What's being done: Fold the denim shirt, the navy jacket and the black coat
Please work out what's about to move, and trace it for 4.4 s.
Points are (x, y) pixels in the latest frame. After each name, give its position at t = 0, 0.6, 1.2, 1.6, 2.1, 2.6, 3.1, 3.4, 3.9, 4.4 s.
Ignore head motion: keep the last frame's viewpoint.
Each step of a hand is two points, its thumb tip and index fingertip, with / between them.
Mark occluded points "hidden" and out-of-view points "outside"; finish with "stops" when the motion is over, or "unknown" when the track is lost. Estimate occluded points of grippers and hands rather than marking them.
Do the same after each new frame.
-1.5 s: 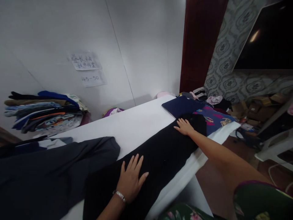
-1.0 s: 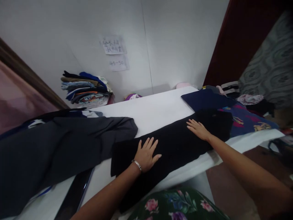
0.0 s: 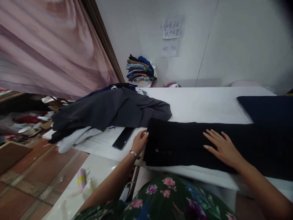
black coat: (217, 145) (218, 144) (223, 147) (217, 147) (205, 136) (197, 135) (195, 134) (200, 134) (193, 133) (193, 133)
left hand: (148, 132)/(147, 131) (153, 138)/(151, 135) (153, 131)/(153, 134) (158, 132)/(157, 129) (152, 119)/(150, 116) (156, 119)/(153, 112) (154, 115)/(152, 110) (163, 115)/(163, 107) (166, 122)/(164, 114) (166, 122)/(165, 114)
right hand: (204, 148)/(202, 134) (199, 145)/(190, 136) (188, 152)/(184, 137) (181, 156)/(178, 138) (158, 145)/(158, 130) (194, 121)/(191, 116) (223, 129)/(222, 124) (218, 123)/(218, 119) (221, 125)/(225, 121) (242, 122)/(241, 120)

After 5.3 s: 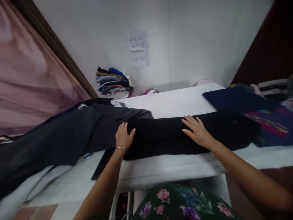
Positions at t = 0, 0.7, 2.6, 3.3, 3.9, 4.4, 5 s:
black coat: (185, 135) (188, 135) (219, 121) (219, 126) (214, 128) (215, 127) (179, 138)
left hand: (134, 129)/(128, 123) (131, 132)/(133, 134) (207, 116)/(203, 105) (223, 122)/(214, 114) (216, 117)/(214, 114) (196, 119)/(192, 121) (156, 128)/(154, 126)
right hand: (184, 129)/(181, 119) (161, 138)/(160, 128) unknown

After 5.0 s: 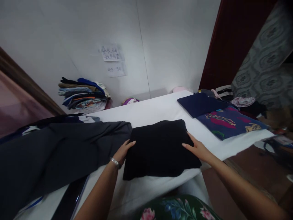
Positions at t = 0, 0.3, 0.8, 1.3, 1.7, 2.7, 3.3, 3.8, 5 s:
left hand: (135, 142)/(134, 140) (142, 127)/(139, 121) (158, 130)/(153, 128) (157, 129)/(153, 128) (157, 128)/(154, 129) (157, 126)/(152, 131) (154, 125)/(151, 127) (150, 139)/(148, 133) (162, 175)/(159, 158)
right hand: (183, 145)/(185, 132) (181, 125)/(181, 116) (163, 128)/(161, 121) (163, 128)/(163, 129) (162, 125)/(166, 127) (161, 124)/(161, 120) (163, 133)/(162, 127) (168, 126)/(166, 120) (186, 158)/(178, 148)

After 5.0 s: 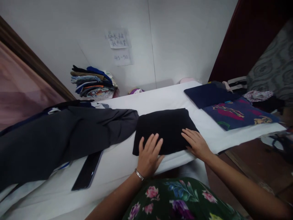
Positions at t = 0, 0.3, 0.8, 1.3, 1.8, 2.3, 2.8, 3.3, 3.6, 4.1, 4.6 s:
black coat: (166, 131) (165, 131) (165, 130) (164, 130) (162, 132) (160, 134) (164, 135) (166, 132) (165, 134) (167, 133) (167, 133)
left hand: (164, 154)/(163, 139) (167, 148)/(171, 135) (169, 148)/(169, 136) (149, 134)/(147, 124) (148, 137)/(146, 126) (153, 124)/(148, 118) (149, 122)/(147, 120) (140, 120)/(140, 122) (145, 115)/(142, 119) (145, 118)/(142, 119) (134, 131)/(135, 129)
right hand: (188, 143)/(181, 134) (188, 143)/(182, 135) (187, 142)/(180, 132) (181, 145)/(175, 130) (168, 133)/(169, 122) (170, 118)/(172, 112) (171, 120)/(173, 114) (168, 116)/(171, 111) (160, 118)/(162, 113) (170, 114)/(172, 112) (182, 113)/(183, 110)

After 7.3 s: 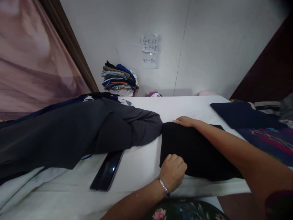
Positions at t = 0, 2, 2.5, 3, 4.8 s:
black coat: (196, 150) (190, 148) (194, 147) (196, 145) (199, 144)
left hand: (184, 166)/(184, 170) (168, 134)/(163, 133) (172, 136)/(175, 139) unknown
right hand: (172, 123)/(178, 126) (245, 153)/(234, 147) (242, 150)/(241, 137) (247, 153)/(236, 146) (247, 148)/(243, 142)

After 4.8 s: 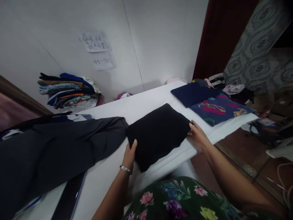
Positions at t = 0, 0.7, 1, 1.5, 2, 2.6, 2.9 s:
left hand: (136, 140)/(135, 140) (145, 163)/(142, 150) (142, 164)/(143, 150) (147, 163)/(142, 149) (141, 168)/(144, 150) (135, 150)/(132, 140) (136, 125)/(133, 122)
right hand: (191, 123)/(191, 119) (185, 132)/(185, 119) (188, 132)/(182, 121) (180, 138)/(176, 125) (188, 134)/(178, 122) (189, 130)/(193, 122) (187, 131)/(194, 125)

